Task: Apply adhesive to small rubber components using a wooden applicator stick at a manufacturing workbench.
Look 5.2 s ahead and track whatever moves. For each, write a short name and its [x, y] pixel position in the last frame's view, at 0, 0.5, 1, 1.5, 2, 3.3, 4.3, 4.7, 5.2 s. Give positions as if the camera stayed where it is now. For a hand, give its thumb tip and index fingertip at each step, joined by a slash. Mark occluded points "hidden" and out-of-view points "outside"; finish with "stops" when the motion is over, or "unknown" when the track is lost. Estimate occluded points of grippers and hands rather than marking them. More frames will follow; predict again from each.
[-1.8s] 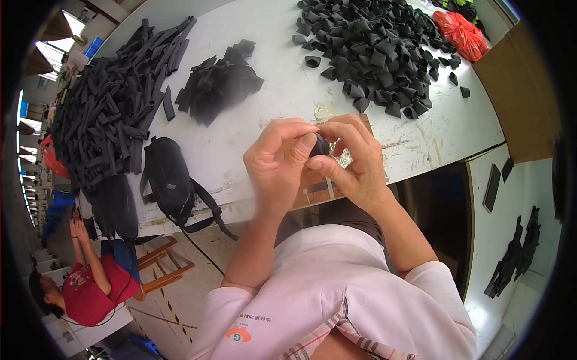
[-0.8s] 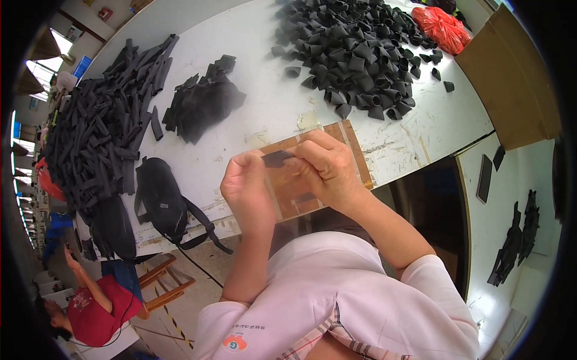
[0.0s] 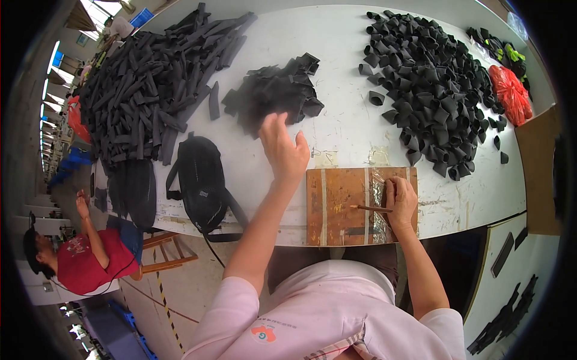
bunch of flat black rubber pieces: [290, 97] [289, 97] [291, 103] [298, 146] [297, 160] [302, 169] [311, 188] stops
black rubber sleeve: hidden hidden hidden hidden hidden hidden [332, 154] [362, 234] [359, 234]
left hand: [300, 134]/[287, 118] [300, 98]/[297, 93] [298, 102]/[304, 96] [307, 161]/[316, 150] [312, 204]/[319, 174] [320, 166]/[314, 163] [329, 170]/[329, 168] [359, 237]/[357, 235] [355, 229]/[356, 222]
right hand: [391, 182]/[392, 182] [392, 184]/[393, 185] [393, 184]/[394, 184] [394, 183]/[395, 184] [394, 181]/[394, 182] [393, 186]/[393, 186] [371, 230]/[374, 228] [365, 240]/[368, 235] [373, 233]/[370, 237]

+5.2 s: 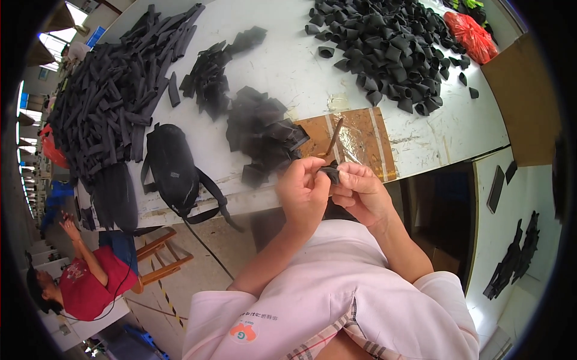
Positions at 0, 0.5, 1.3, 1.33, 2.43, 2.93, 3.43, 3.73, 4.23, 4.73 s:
black rubber sleeve: [330, 174] [333, 138] [318, 126] [319, 130] hidden hidden hidden hidden hidden hidden
black rubber sleeve: hidden hidden hidden hidden hidden [314, 159] [329, 164] [331, 172] stops
left hand: [324, 170]/[323, 162] [315, 133]/[320, 117] [288, 123]/[294, 120] [290, 126]/[296, 123] [303, 138]/[302, 133] [314, 178]/[316, 171] [297, 162]/[302, 157] [317, 170]/[320, 168] [329, 173]/[327, 173] [327, 169]/[326, 160]
right hand: [344, 169]/[342, 175] [342, 114]/[339, 137] [332, 132]/[340, 120] [333, 133]/[339, 122] [349, 151]/[341, 166] [324, 151]/[321, 162] [339, 153]/[330, 157] [340, 159]/[331, 163] [334, 174]/[338, 167] [346, 166]/[344, 173]

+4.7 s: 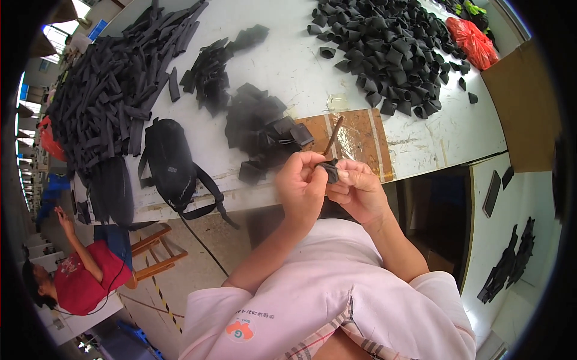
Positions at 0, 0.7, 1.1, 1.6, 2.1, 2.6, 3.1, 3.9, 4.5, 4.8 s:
black rubber sleeve: [328, 171] [334, 128] [320, 121] [326, 131] hidden hidden hidden hidden hidden hidden
black rubber sleeve: hidden hidden hidden hidden hidden [307, 120] [327, 149] [327, 165] [331, 137] [341, 131]
left hand: [324, 168]/[324, 159] [326, 122]/[321, 98] [287, 115]/[297, 113] [311, 125]/[313, 119] [318, 138]/[312, 133] [300, 128]/[299, 129] [324, 157]/[323, 156] [316, 160]/[315, 148] [315, 125]/[321, 114] [329, 122]/[331, 109]
right hand: [343, 166]/[342, 172] [342, 115]/[341, 124] [330, 134]/[340, 118] [336, 139]/[342, 132] [385, 95]/[368, 106] [340, 157]/[340, 162] [335, 159]/[337, 153] [342, 162]/[340, 164] [337, 115]/[335, 135] [340, 134]/[348, 118]

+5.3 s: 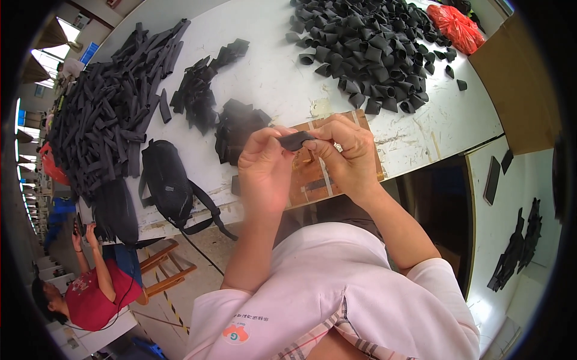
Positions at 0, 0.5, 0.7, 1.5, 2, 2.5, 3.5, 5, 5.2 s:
black rubber sleeve: [295, 140] [301, 133] [309, 106] hidden hidden hidden hidden hidden hidden
black rubber sleeve: hidden hidden hidden hidden hidden hidden [304, 186] [310, 141] [291, 133]
left hand: [271, 142]/[275, 134] [301, 143]/[301, 130] [286, 150]/[283, 146] [272, 189]/[273, 186] [274, 194]/[275, 187] [268, 177]/[267, 175] [298, 190]/[296, 188] [306, 136]/[303, 126] [262, 131]/[271, 128]
right hand: [307, 145]/[313, 140] [313, 141]/[320, 137] [328, 105]/[328, 108] [322, 169]/[317, 183] [313, 177]/[310, 191] [306, 184]/[307, 189] [308, 194]/[307, 188] [310, 145]/[315, 129] [301, 147]/[307, 129]

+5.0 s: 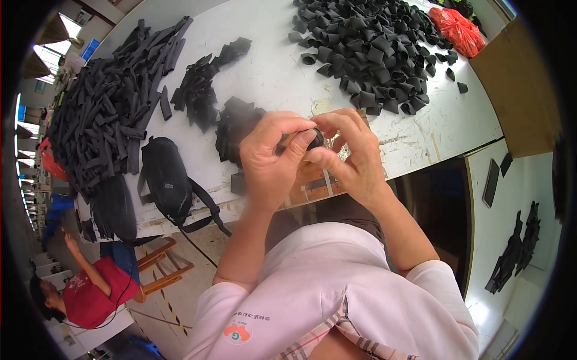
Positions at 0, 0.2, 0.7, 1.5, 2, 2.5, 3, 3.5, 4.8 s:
black rubber sleeve: [314, 139] [295, 130] [301, 135] [307, 134] [305, 129] [314, 151] [322, 168] hidden hidden
black rubber sleeve: hidden hidden hidden hidden hidden hidden hidden [285, 175] [297, 179]
left hand: [310, 134]/[307, 123] [267, 127]/[275, 125] [302, 137]/[302, 126] [301, 135]/[305, 124] [293, 144]/[283, 118] [309, 166]/[304, 158] [315, 179]/[313, 179] [295, 177]/[282, 169] [300, 192]/[297, 190]
right hand: [314, 143]/[319, 126] [305, 144]/[311, 127] [318, 142]/[318, 133] [314, 142]/[313, 134] [318, 137]/[321, 134] [335, 157]/[331, 169] [335, 177]/[334, 170] [386, 93]/[387, 86] [304, 193]/[305, 184]

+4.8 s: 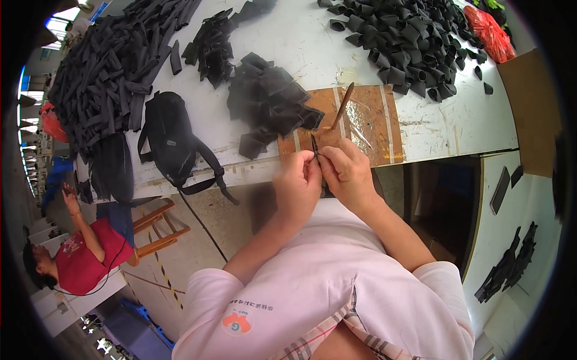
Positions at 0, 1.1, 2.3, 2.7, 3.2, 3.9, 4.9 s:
black rubber sleeve: [315, 147] [339, 101] hidden hidden hidden hidden hidden
black rubber sleeve: hidden hidden [318, 115] [309, 115] [333, 151] [336, 157] [341, 125]
left hand: [316, 161]/[313, 158] [327, 95]/[322, 75] [326, 112]/[315, 108] [314, 130]/[313, 127] [322, 159]/[323, 154] [327, 155]/[328, 156] [325, 122]/[323, 111]
right hand: [321, 162]/[322, 153] [345, 87]/[344, 107] [405, 66]/[384, 77] [342, 143]/[341, 151] [342, 141]/[332, 147] [334, 151]/[342, 160] [359, 112]/[358, 133]

